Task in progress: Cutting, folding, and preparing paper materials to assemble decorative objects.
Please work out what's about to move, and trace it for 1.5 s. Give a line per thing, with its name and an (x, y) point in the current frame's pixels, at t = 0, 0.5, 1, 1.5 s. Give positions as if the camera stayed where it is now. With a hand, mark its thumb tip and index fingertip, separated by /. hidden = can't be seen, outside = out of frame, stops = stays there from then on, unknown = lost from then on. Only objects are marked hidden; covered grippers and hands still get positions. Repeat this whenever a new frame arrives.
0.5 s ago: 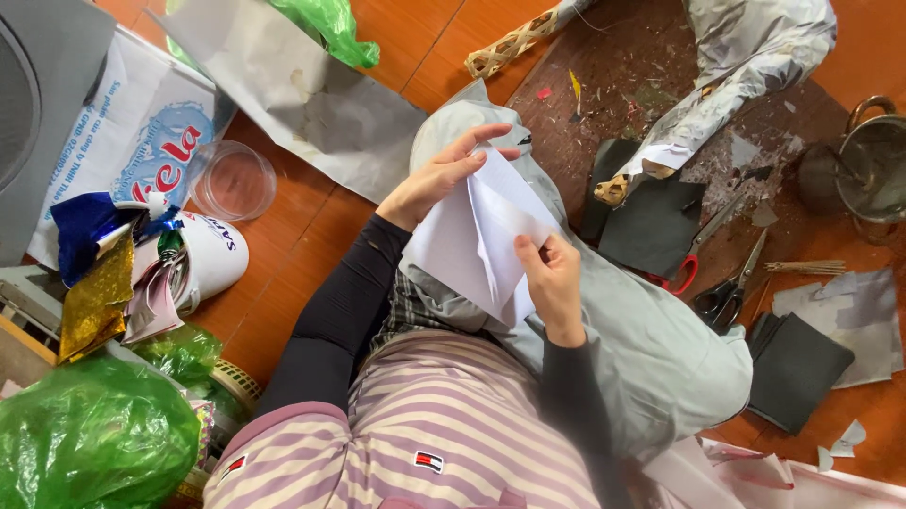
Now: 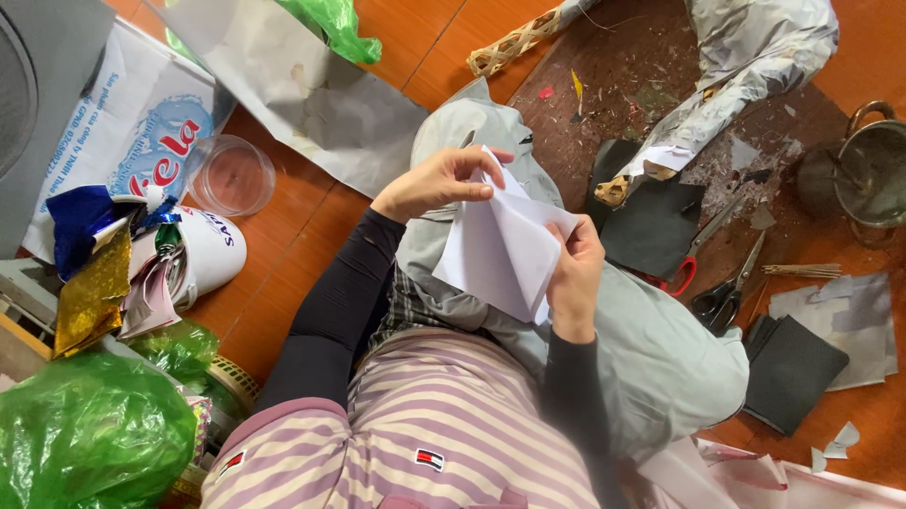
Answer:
left hand: (492, 196)/(498, 189) (494, 218)/(514, 190) (500, 197)/(517, 171) (491, 204)/(525, 145)

